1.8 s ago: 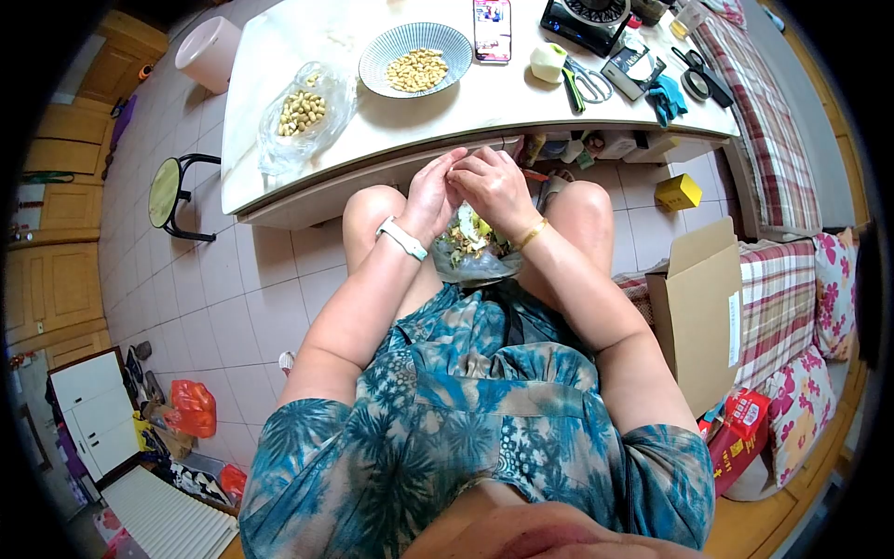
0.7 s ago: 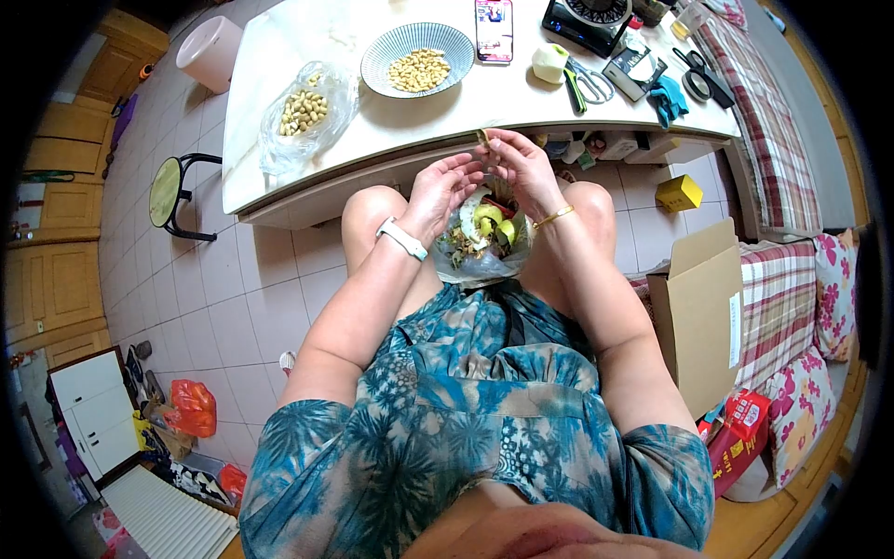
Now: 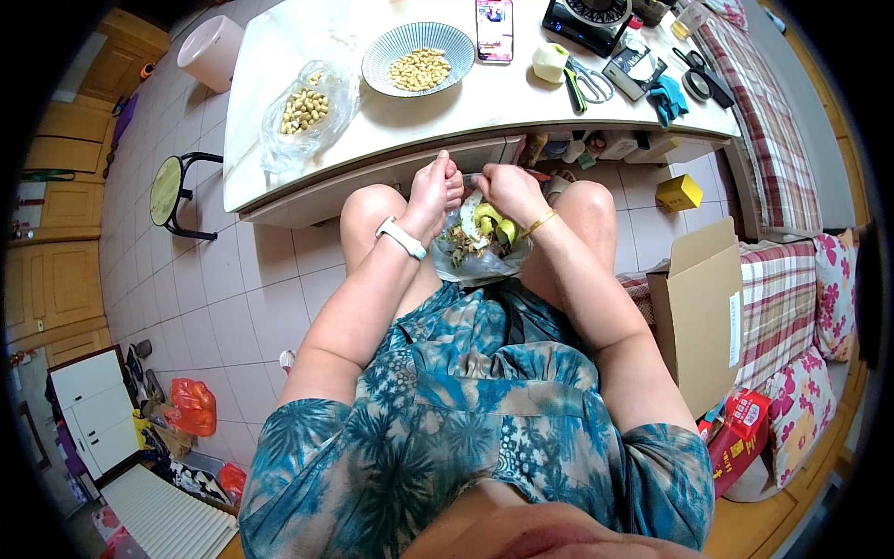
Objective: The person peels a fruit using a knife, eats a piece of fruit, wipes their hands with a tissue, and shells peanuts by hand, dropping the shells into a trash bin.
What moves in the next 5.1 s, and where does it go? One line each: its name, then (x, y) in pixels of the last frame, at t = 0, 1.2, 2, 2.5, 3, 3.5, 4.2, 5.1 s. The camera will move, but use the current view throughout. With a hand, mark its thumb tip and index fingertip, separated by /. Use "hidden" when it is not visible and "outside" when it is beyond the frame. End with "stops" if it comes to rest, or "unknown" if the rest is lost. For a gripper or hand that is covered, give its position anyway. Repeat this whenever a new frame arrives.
left hand: (448, 155)/(456, 170) (445, 153)/(474, 159) (466, 169)/(481, 167) (483, 188)/(499, 189) (480, 196)/(496, 184) (484, 202)/(496, 204) (476, 190)/(492, 180) (472, 180)/(486, 185)
right hand: (477, 179)/(489, 186) (473, 177)/(471, 170) (476, 169)/(480, 166) (419, 66)/(417, 60) (428, 105)/(433, 99) (466, 156)/(466, 141) (483, 190)/(480, 182) (481, 189)/(478, 185)

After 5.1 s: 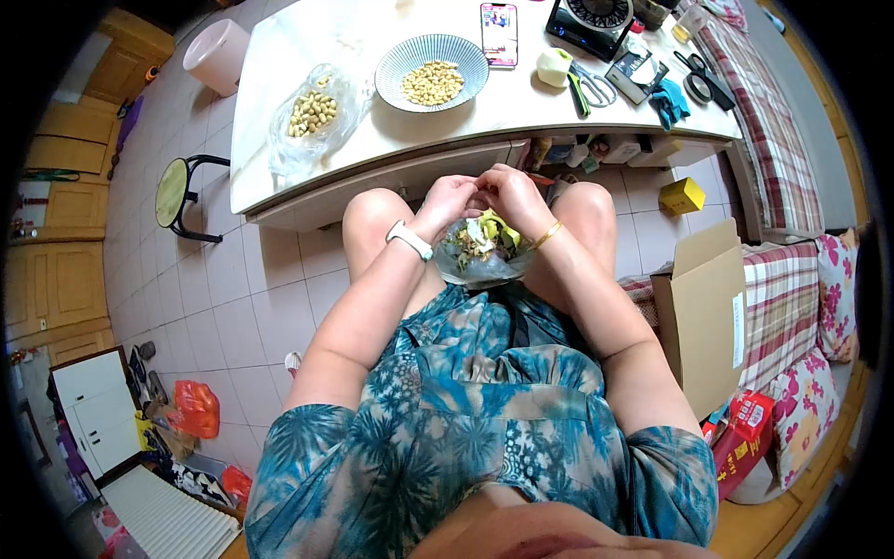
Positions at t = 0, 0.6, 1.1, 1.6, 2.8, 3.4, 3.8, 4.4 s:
peanut kernel: hidden hidden hidden hidden hidden hidden (470, 181) (458, 111)
left hand: (477, 183)/(491, 188) (478, 188)/(490, 191) (479, 199)/(488, 196) (475, 194)/(476, 198) (473, 168)/(472, 184) (472, 166)/(471, 183) (471, 167)/(469, 190) (478, 188)/(474, 201)
right hand: (486, 192)/(483, 187) (485, 192)/(485, 188) (479, 187)/(483, 188) (486, 186)/(488, 188) (475, 182)/(476, 176) (473, 178)/(473, 178) (474, 181)/(476, 175) (460, 116)/(464, 113)

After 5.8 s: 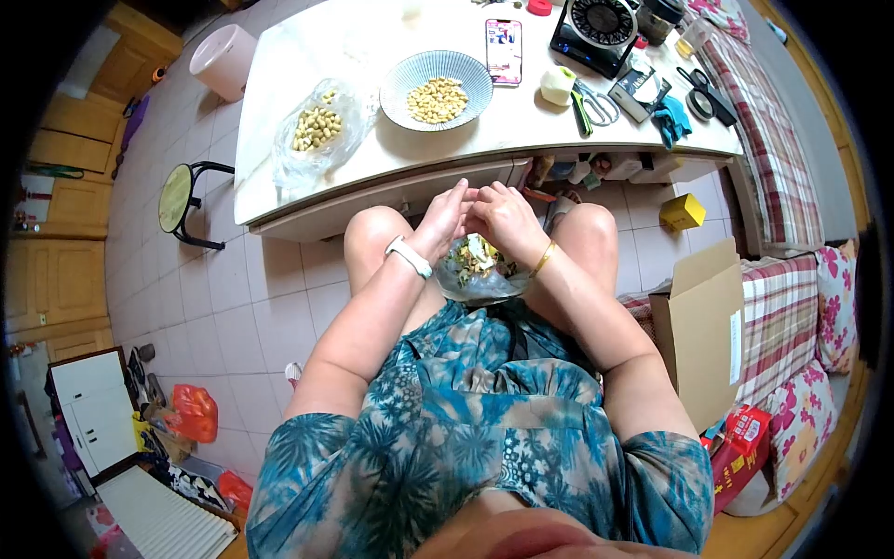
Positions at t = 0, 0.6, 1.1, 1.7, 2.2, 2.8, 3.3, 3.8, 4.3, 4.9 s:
peanut kernel: hidden hidden hidden hidden hidden hidden hidden hidden (476, 186) (458, 91)
left hand: (465, 181)/(484, 195) (474, 198)/(487, 205) (477, 203)/(490, 206) (478, 207)/(491, 205) (468, 199)/(476, 194) (468, 200)/(477, 191) (474, 199)/(485, 192) (470, 200)/(487, 195) (480, 231)/(481, 224) (483, 233)/(486, 220)
right hand: (474, 224)/(479, 216) (482, 213)/(481, 211) (484, 214)/(482, 212) (484, 211)/(480, 207) (495, 195)/(493, 195) (479, 204)/(482, 199) (479, 208)/(480, 204) (481, 208)/(483, 203) (476, 186)/(482, 185) (457, 93)/(462, 87)

